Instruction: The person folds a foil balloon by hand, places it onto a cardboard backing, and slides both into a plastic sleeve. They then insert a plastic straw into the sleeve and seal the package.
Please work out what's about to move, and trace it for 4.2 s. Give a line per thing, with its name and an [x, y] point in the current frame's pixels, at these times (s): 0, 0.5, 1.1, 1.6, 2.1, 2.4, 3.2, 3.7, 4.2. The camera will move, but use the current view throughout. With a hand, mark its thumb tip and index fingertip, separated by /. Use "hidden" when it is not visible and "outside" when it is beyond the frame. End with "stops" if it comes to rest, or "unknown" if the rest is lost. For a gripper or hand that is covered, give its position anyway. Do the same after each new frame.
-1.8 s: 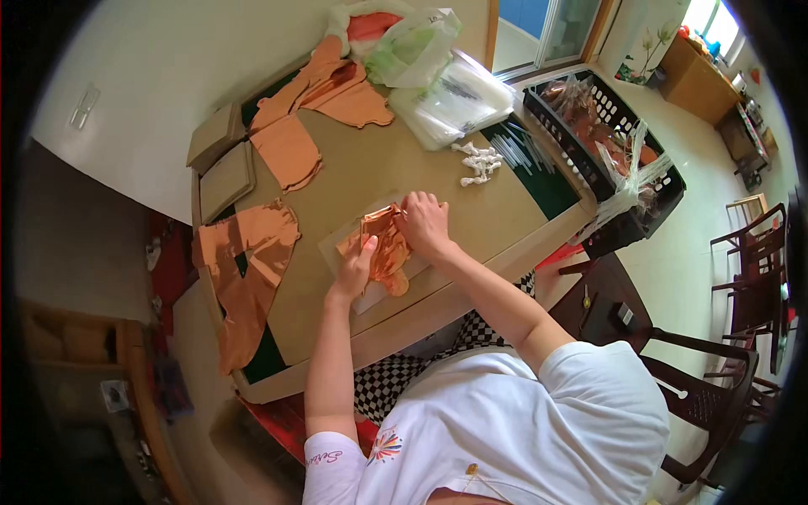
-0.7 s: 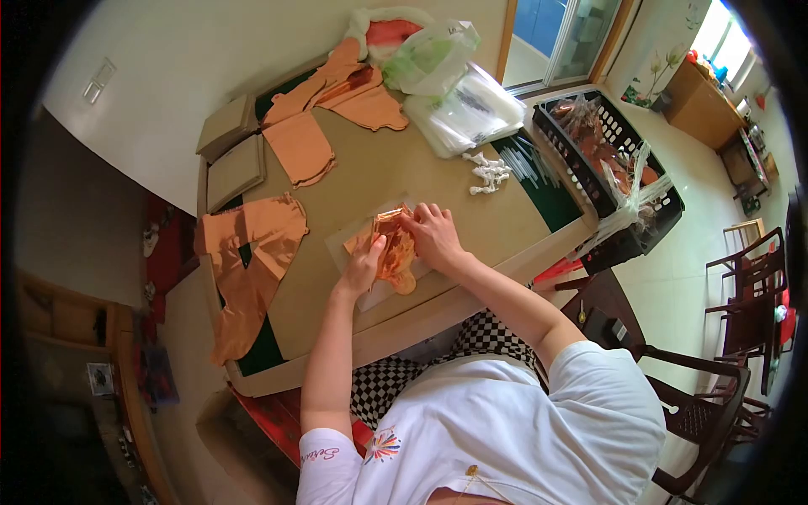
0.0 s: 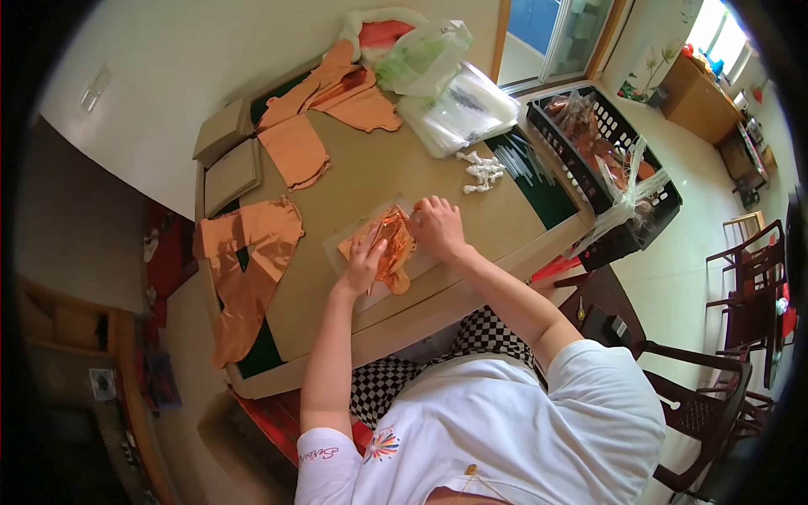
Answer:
right hand: [411, 219]/[418, 211] [400, 226]/[398, 217] [407, 219]/[416, 212] [400, 221]/[399, 214] [401, 217]/[401, 209] [398, 213]/[399, 208] [398, 227]/[395, 217] stops

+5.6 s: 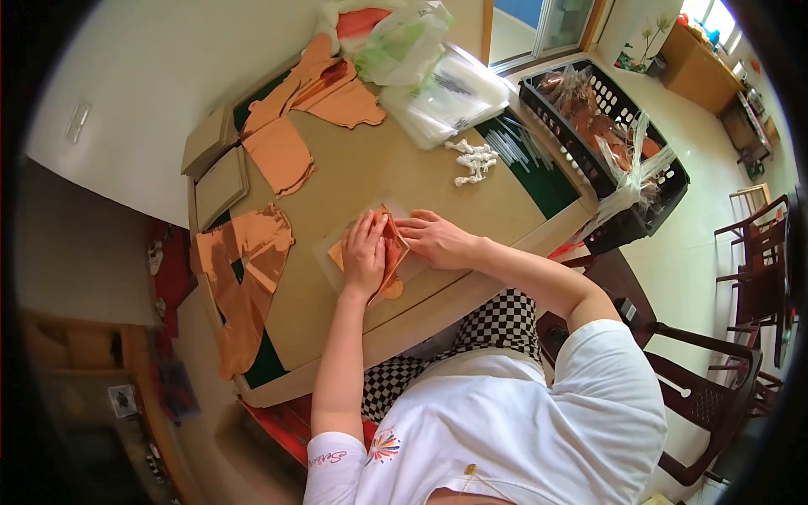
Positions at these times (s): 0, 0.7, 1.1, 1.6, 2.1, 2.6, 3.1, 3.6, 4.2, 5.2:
left hand: [381, 239]/[384, 217] [397, 246]/[388, 219] [396, 249]/[380, 219] [372, 259]/[362, 235] [371, 257]/[362, 232] [373, 255]/[364, 233] [320, 243]/[322, 243] [331, 229]/[327, 237] [328, 254]/[315, 243] [363, 258]/[321, 244]
right hand: [413, 251]/[394, 239] [413, 234]/[387, 218] [398, 214]/[384, 196] [379, 239]/[369, 214] [377, 238]/[380, 204] [377, 224]/[368, 198] [371, 233]/[366, 206] [367, 235]/[361, 210] [364, 244]/[354, 219] [372, 238]/[371, 205]

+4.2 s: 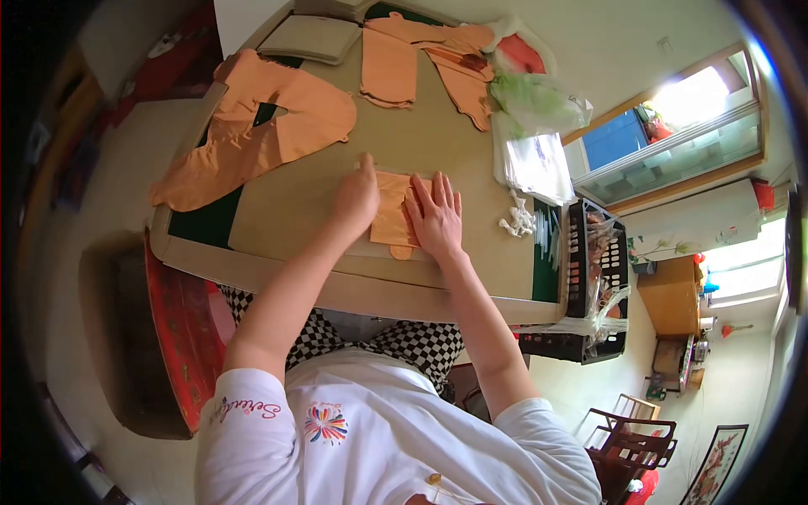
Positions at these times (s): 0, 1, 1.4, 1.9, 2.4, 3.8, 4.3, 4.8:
left hand: [371, 181]/[369, 162] [398, 212]/[374, 167] [397, 211]/[374, 165] [394, 212]/[375, 167] [397, 210]/[375, 167] [418, 242]/[421, 202] [416, 219]/[416, 198] [416, 219]/[420, 199]
right hand: [410, 202]/[419, 177] [418, 203]/[437, 179] [432, 202]/[452, 183] [410, 195]/[408, 178] [446, 203]/[449, 183] [447, 275]/[432, 247] [438, 286]/[412, 265] [454, 274]/[424, 254]

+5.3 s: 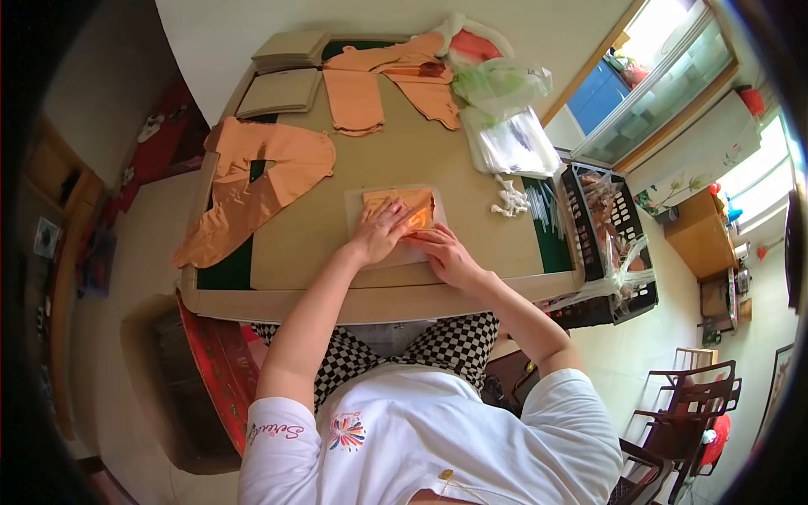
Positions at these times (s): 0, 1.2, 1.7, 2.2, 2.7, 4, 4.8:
left hand: [407, 225]/[409, 207] [397, 234]/[411, 208] [399, 238]/[409, 211] [399, 237]/[409, 211] [400, 235]/[409, 210] [406, 239]/[414, 209] [415, 246]/[417, 212]
right hand: [431, 254]/[408, 240] [409, 248]/[406, 229] [426, 259]/[421, 237] [456, 222]/[451, 210] [425, 246]/[413, 228] [431, 242]/[416, 230] [451, 212]/[448, 202]

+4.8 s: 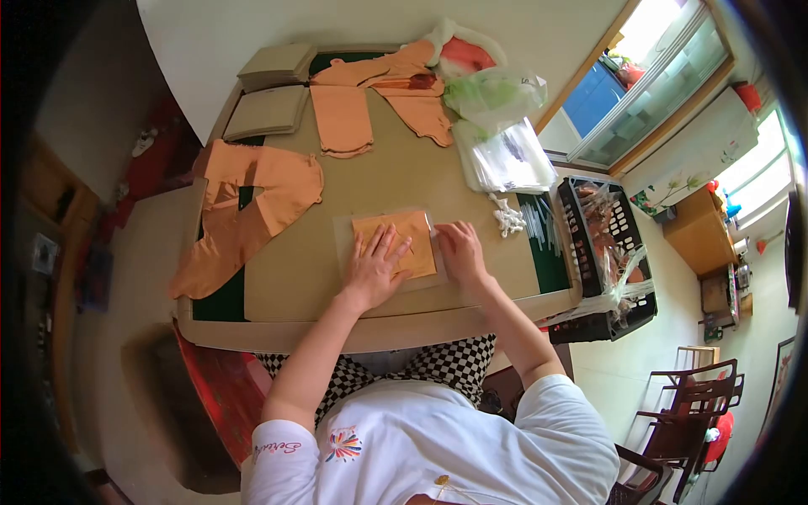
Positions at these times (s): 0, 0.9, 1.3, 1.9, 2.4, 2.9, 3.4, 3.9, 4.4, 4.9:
folded copper foil balloon in clear sleeve: [394, 246] [396, 237] [398, 236] [398, 234] [401, 235] [401, 233] [403, 235] stops
right hand: [443, 237]/[439, 227] [432, 250]/[426, 231] [430, 254]/[418, 235] [430, 248]/[422, 231] [427, 248]/[425, 235] [428, 248]/[425, 234] [428, 249]/[424, 233] [432, 247]/[428, 232] [433, 246]/[427, 231] [442, 259]/[432, 245]

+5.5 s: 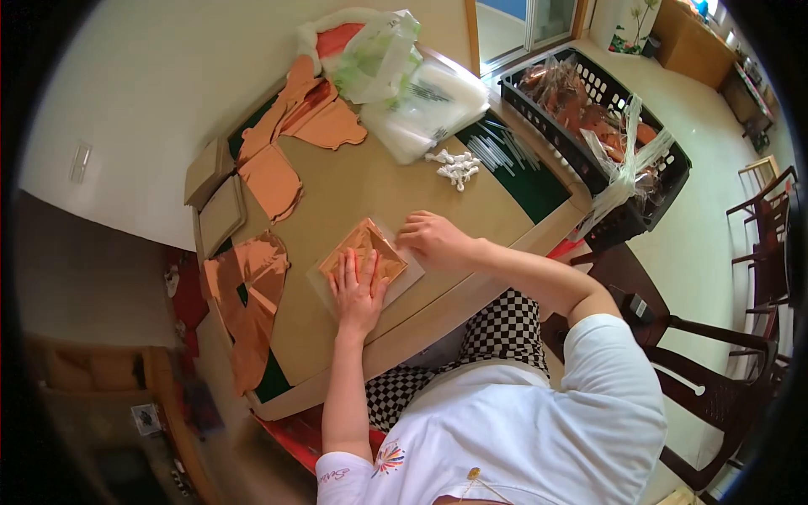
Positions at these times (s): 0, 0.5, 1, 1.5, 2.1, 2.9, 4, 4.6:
left hand: [385, 281]/[372, 252] [384, 278]/[360, 246] [359, 264]/[356, 243] stops
right hand: [410, 251]/[402, 248] [395, 240]/[387, 231] [390, 247]/[376, 237] [393, 251]/[373, 242] [385, 233]/[367, 224] [372, 232]/[371, 230] [374, 234]/[373, 223] [379, 242]/[377, 236]

